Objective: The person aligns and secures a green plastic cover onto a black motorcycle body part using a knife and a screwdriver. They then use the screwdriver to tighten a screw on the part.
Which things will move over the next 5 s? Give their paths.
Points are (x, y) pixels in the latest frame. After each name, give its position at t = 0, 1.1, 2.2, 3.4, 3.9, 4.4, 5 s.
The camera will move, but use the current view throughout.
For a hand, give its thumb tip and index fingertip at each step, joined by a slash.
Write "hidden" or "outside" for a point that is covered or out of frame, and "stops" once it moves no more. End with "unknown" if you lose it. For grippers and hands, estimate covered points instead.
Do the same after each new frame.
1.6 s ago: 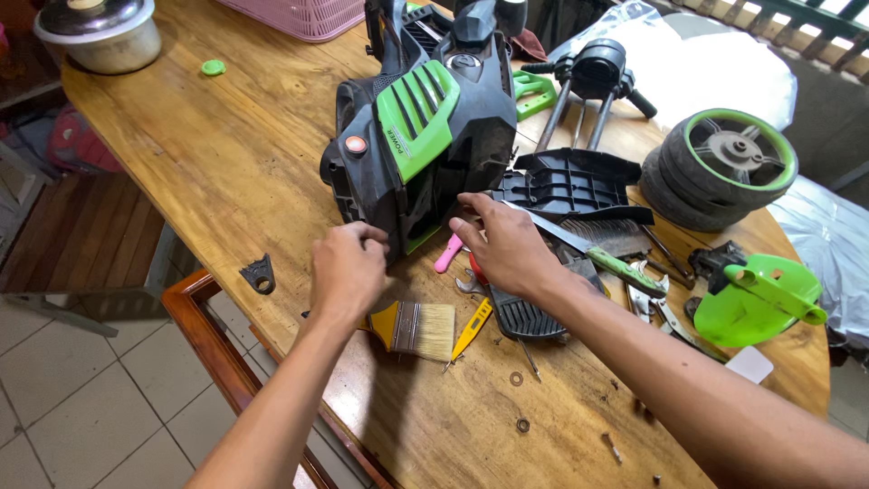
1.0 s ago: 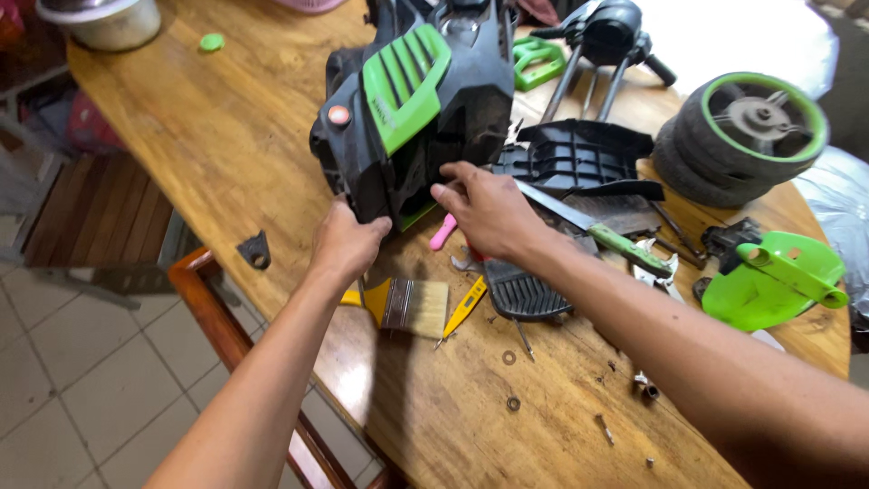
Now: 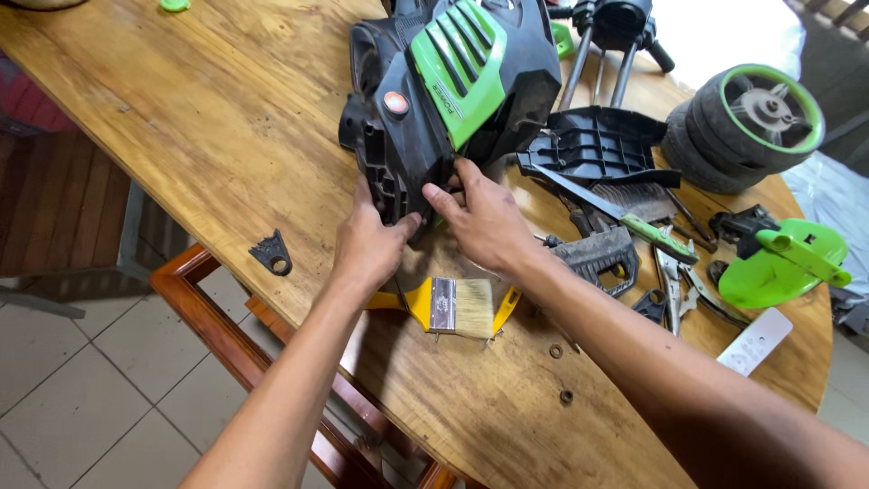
black toy motorcycle body: (455, 102) (469, 151) (479, 144) (486, 161) stops
green vented plastic cover: (459, 68) (465, 129) (468, 130) (474, 137) stops
gray-black ribbed plastic footrest: (592, 264) (592, 264) (592, 264) (648, 302) (647, 304) (637, 306) (653, 316)
left hand: (415, 219)/(378, 178) (407, 262)/(380, 225) (435, 255)/(402, 234) (492, 313)/(454, 273) (475, 352)/(470, 307) (484, 346)/(480, 300) (481, 345)/(476, 307)
right hand: (428, 191)/(454, 177) (429, 262)/(446, 218) (456, 267)/(452, 225) (550, 303)/(554, 258) (571, 324)/(571, 278) (565, 312)/(569, 262) (577, 301)/(578, 276)

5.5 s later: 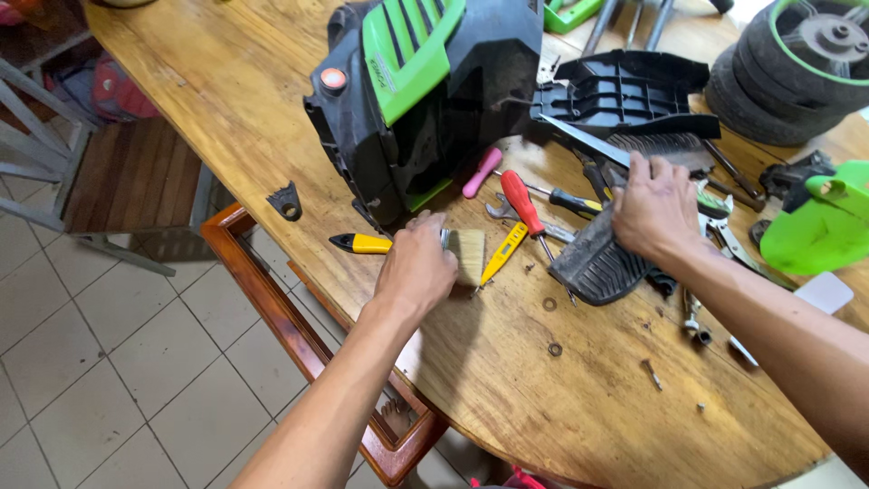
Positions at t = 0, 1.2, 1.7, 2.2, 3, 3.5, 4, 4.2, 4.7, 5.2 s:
black toy motorcycle body: (426, 75) (426, 75) (425, 79) (420, 80) (417, 77) (415, 79) (413, 73) stops
green-handled knife: (627, 160) (640, 178) (550, 158) (425, 195) (424, 163) (428, 130) (393, 89) (367, 87) (435, 87) (438, 92)
left hand: (442, 253)/(441, 208) (338, 198)/(349, 200) (316, 118)/(311, 112) (352, 83)/(337, 86) (379, 73)/(380, 90) (387, 78)/(389, 95) (384, 85)/(386, 100) (379, 81)/(389, 99) stops
right hand: (614, 189)/(635, 159) (637, 205)/(661, 190) (531, 153)/(540, 159) (423, 197)/(431, 198) (415, 168)/(430, 176) (426, 143)/(427, 118) (377, 109)/(414, 149) (363, 106)/(388, 146) (420, 112)/(451, 125) (403, 133)/(419, 127)

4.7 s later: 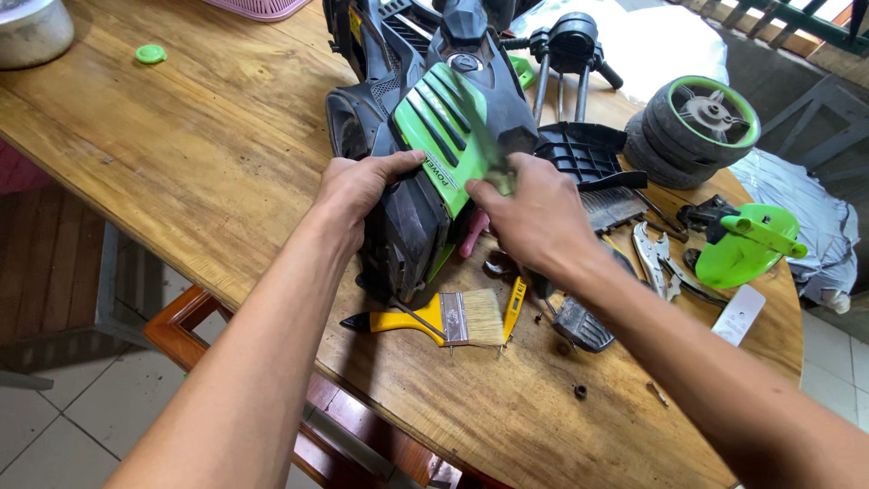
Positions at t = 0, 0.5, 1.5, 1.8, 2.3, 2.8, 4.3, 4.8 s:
green vented plastic cover: (441, 133) (441, 133) (440, 126) (439, 124) (445, 133) (446, 129) (440, 120) (431, 113)
green-handled knife: (497, 170) (499, 173) (496, 177) (489, 187) (534, 187) (545, 173) (538, 237) (538, 237)
left hand: (420, 156)/(417, 164) (417, 158)/(414, 168) (432, 175)/(423, 178) (433, 172)/(421, 177) (433, 175)/(425, 171) (463, 162)/(367, 89) (452, 204)/(457, 96) (438, 169)/(442, 76)
right hand: (474, 188)/(491, 197) (452, 205)/(461, 199) (446, 198)/(460, 198) (449, 205)/(464, 218) (528, 193)/(513, 192) (525, 186)/(538, 168) (502, 171)/(504, 166) (485, 154)/(477, 162)

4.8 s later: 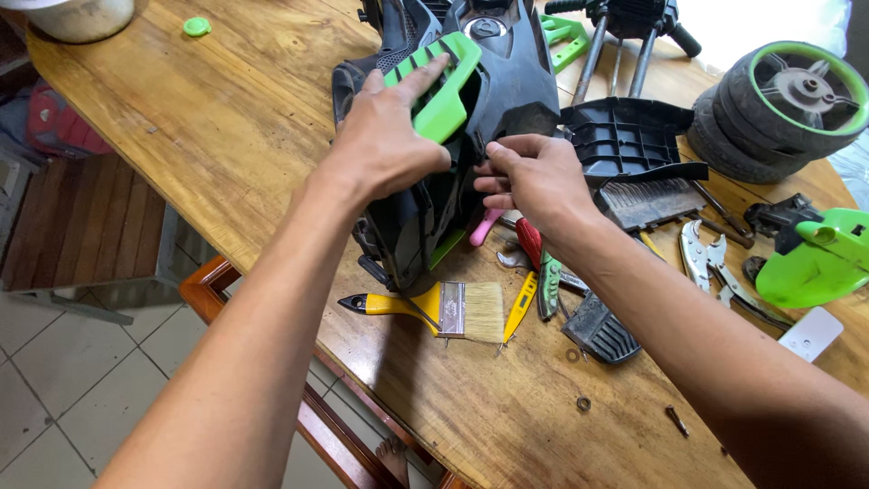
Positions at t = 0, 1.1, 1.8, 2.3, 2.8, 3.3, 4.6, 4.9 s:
black toy motorcycle body: (448, 129) (451, 126) (459, 124) (457, 122) (461, 122) (457, 113) stops
green vented plastic cover: (429, 95) (441, 95) (442, 96) (445, 94) (451, 94) (452, 94) (446, 95) (441, 93)
left hand: (434, 162)/(444, 50) (463, 164)/(444, 66) (435, 77)/(410, 94) (427, 66)/(407, 80) (429, 66)/(413, 82) (464, 56)/(441, 56) (472, 101)/(437, 91) (469, 138)/(445, 92)
right hand: (494, 144)/(489, 151) (478, 112)/(464, 123) (486, 120)/(475, 128) (497, 105)/(508, 80) (492, 89)/(496, 70) (497, 79)/(497, 60) (493, 104)/(470, 136) (494, 105)/(473, 138)

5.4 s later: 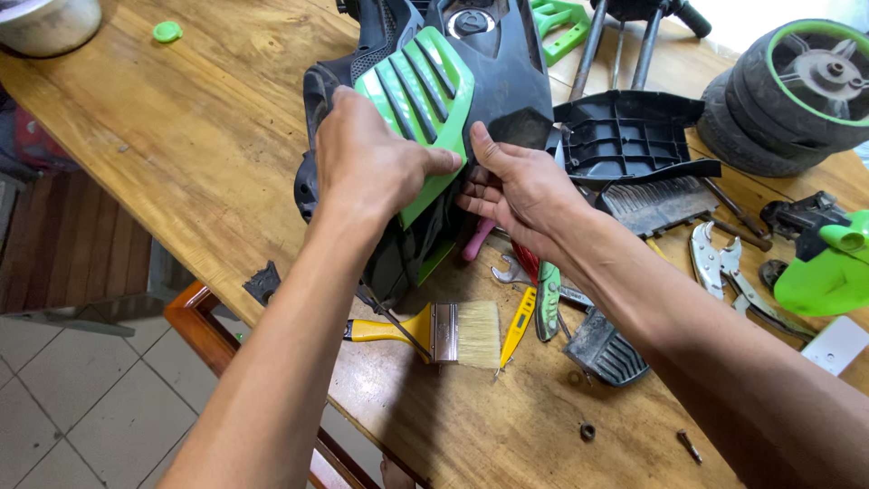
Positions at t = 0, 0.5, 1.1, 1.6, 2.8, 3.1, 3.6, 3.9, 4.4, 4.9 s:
black toy motorcycle body: (440, 133) (438, 135) (436, 134) (436, 139) (434, 136) (427, 131) (429, 131) (425, 134) stops
green vented plastic cover: (417, 115) (423, 115) (418, 111) (423, 124) (414, 119) (404, 113) stops
left hand: (455, 160)/(371, 120) (464, 152)/(376, 122) (462, 154)/(367, 119) (430, 184)/(393, 166) (348, 132)/(330, 105) (348, 133)/(339, 116) (352, 114)/(350, 119) (353, 116)/(350, 121) (350, 120)/(349, 125) (375, 107)/(336, 146)
right hand: (479, 129)/(457, 152) (480, 130)/(459, 155) (476, 127)/(458, 153) (482, 132)/(466, 160) (421, 166)/(424, 185) (401, 164)/(417, 167) (394, 166)/(426, 143) (394, 171)/(423, 139) (391, 179)/(417, 155) (389, 170)/(413, 142)

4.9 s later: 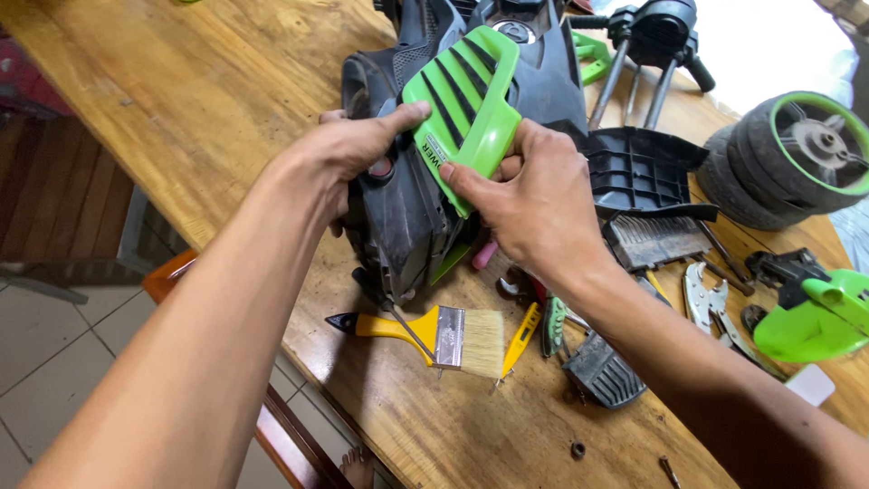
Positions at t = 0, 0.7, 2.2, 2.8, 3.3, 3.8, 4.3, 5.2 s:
black toy motorcycle body: (466, 136) (456, 131) (464, 141) (481, 149) (479, 147) (481, 146) (481, 144) (485, 139)
green vented plastic cover: (462, 114) (441, 110) (467, 125) (511, 108) (508, 118) (503, 117) (502, 121) (490, 129)
left hand: (432, 104)/(375, 137) (400, 102)/(385, 139) (403, 125)/(352, 131) (443, 152)/(372, 160) (444, 146)/(370, 150) (447, 149)/(368, 149) (446, 143)/(370, 144) (470, 120)/(437, 131)
right hand: (446, 167)/(469, 144) (420, 162)/(439, 152) (464, 183)/(458, 202) (491, 167)/(513, 152) (517, 146)/(516, 153) (494, 148)/(527, 129) (502, 149)/(509, 160) (560, 144)/(553, 171)

